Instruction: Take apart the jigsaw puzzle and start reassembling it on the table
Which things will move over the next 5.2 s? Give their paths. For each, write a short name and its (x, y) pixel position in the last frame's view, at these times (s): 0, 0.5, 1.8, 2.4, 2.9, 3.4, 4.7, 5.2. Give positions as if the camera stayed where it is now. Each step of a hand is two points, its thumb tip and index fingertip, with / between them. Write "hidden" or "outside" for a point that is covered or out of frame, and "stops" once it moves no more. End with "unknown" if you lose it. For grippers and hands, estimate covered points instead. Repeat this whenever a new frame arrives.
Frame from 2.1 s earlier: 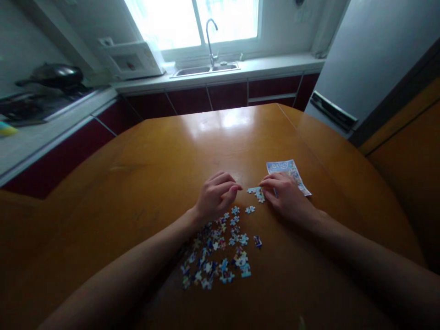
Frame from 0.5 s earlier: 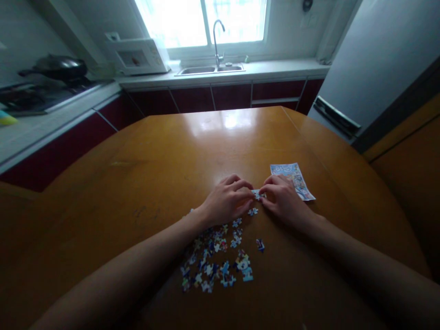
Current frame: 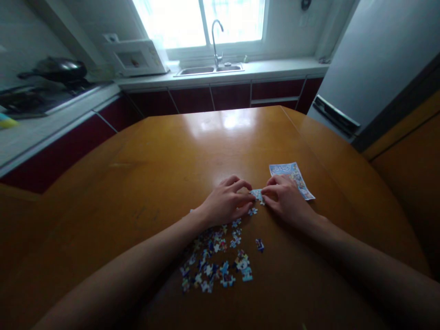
pale blue patterned puzzle piece: (252, 212) (252, 212) (252, 205) (253, 198) (254, 198) (255, 198) stops
left hand: (251, 205)/(257, 201) (250, 201)/(256, 198) (251, 207)/(250, 204) (250, 201)/(250, 200) (253, 201)/(251, 201) (254, 204)/(252, 207) (233, 189)/(251, 192) (216, 194)/(220, 195)

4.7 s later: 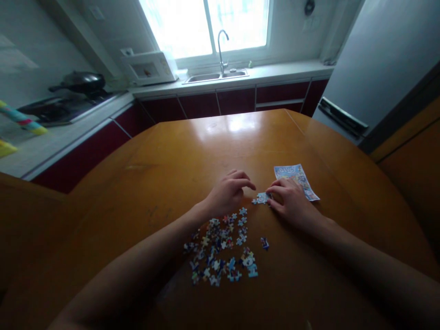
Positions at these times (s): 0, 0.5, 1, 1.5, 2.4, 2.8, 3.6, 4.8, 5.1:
sky blue puzzle piece: (252, 270) (252, 270) (252, 270) (253, 270) (269, 216) (268, 223) stops
white and blue puzzle piece: (248, 261) (248, 261) (248, 261) (248, 261) (253, 261) (255, 217) (273, 186) (267, 200) (268, 202)
left hand: (238, 189)/(256, 192) (223, 193)/(227, 194) (191, 216)/(193, 215) (207, 244)/(213, 243) (254, 275)/(251, 273) (254, 227)/(258, 230) (258, 195)/(261, 194) (244, 194)/(256, 198) (243, 198)/(257, 200)
right hand: (269, 199)/(266, 196) (271, 193)/(266, 193) (272, 195)/(267, 194) (254, 262)/(246, 264) (271, 215)/(272, 220) (261, 220)/(254, 219) (274, 183)/(270, 182) (270, 197)/(263, 199) (271, 197)/(263, 199)

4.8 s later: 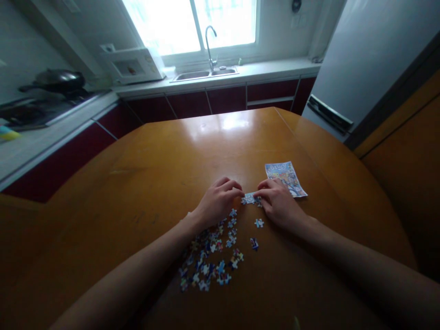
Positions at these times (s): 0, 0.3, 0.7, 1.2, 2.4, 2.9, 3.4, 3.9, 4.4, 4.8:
sky blue puzzle piece: (259, 223) (259, 223) (259, 223) (259, 223) (242, 198) (243, 200) (242, 203) (244, 203) stops
left hand: (234, 196)/(246, 199) (233, 200)/(247, 201) (237, 202)/(247, 202) (245, 202)/(248, 201) (242, 203)/(244, 197) (244, 206)/(245, 199) (240, 200)/(243, 195) (241, 208)/(247, 193) (245, 207)/(247, 193) (245, 205)/(246, 201)

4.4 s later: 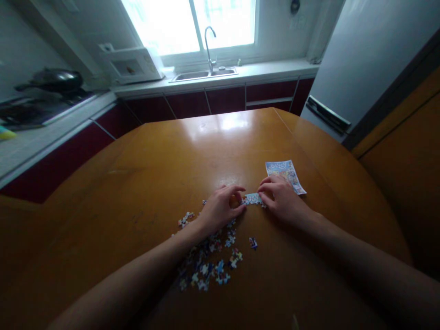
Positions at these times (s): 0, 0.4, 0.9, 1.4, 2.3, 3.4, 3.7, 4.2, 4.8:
left hand: (244, 206)/(246, 192) (244, 205)/(245, 201) (241, 205)/(246, 207) (222, 184)/(232, 183) (213, 205)/(217, 207) (216, 218)/(216, 214) (214, 216)/(215, 213) (192, 242)/(198, 241) (204, 226)/(204, 230)
right hand: (260, 193)/(258, 197) (260, 193)/(258, 197) (255, 200)/(251, 201) (256, 200)/(249, 200) (259, 197)/(254, 197) stops

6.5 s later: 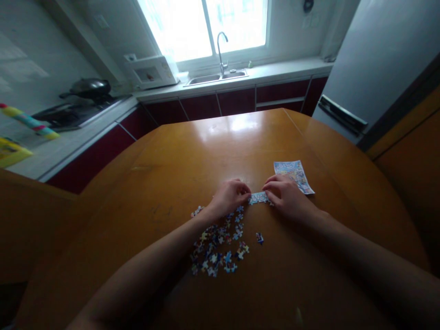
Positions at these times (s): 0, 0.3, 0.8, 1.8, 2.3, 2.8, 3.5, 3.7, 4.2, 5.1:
puzzle reference picture sheet: (294, 175) (294, 175) (291, 171) (301, 173) (302, 172) (303, 173) (301, 176) stops
turquoise edge puzzle piece: hidden hidden hidden (228, 202) (237, 195) (247, 197) stops
left hand: (250, 195)/(251, 196) (248, 189)/(250, 191) (242, 195)/(252, 200) (224, 202)/(228, 203) (235, 197)/(236, 197) (246, 196)/(245, 198) (247, 197)/(245, 197) (246, 194)/(246, 197) (246, 196)/(245, 197) (227, 204)/(228, 204)
right hand: (266, 191)/(263, 194) (267, 193)/(261, 195) (278, 187)/(274, 185) (275, 186)/(272, 186) (274, 185)/(271, 186) (274, 185)/(270, 186) (270, 189)/(266, 190) (269, 190)/(265, 192) (263, 200)/(255, 200) (264, 198)/(259, 196)

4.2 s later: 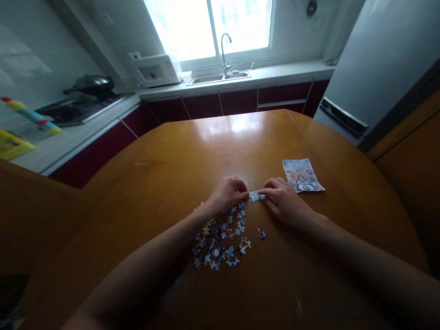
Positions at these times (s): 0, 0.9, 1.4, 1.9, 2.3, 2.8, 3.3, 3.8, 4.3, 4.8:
blue speckled puzzle piece: (241, 214) (241, 214) (241, 214) (241, 214) (241, 214) (241, 214) (240, 215) (239, 216) (255, 197) (256, 198)
left hand: (248, 194)/(246, 195) (229, 201)/(230, 201) (203, 192)/(204, 193) (197, 190)/(201, 191) stops
right hand: (265, 198)/(257, 198) (266, 195)/(260, 193) (262, 200)/(256, 199) (248, 213)/(240, 208) (245, 216)/(236, 208) (254, 201)/(249, 200) (241, 217)/(233, 215) (240, 214)/(238, 219) (253, 193)/(253, 197) (259, 192)/(251, 195)

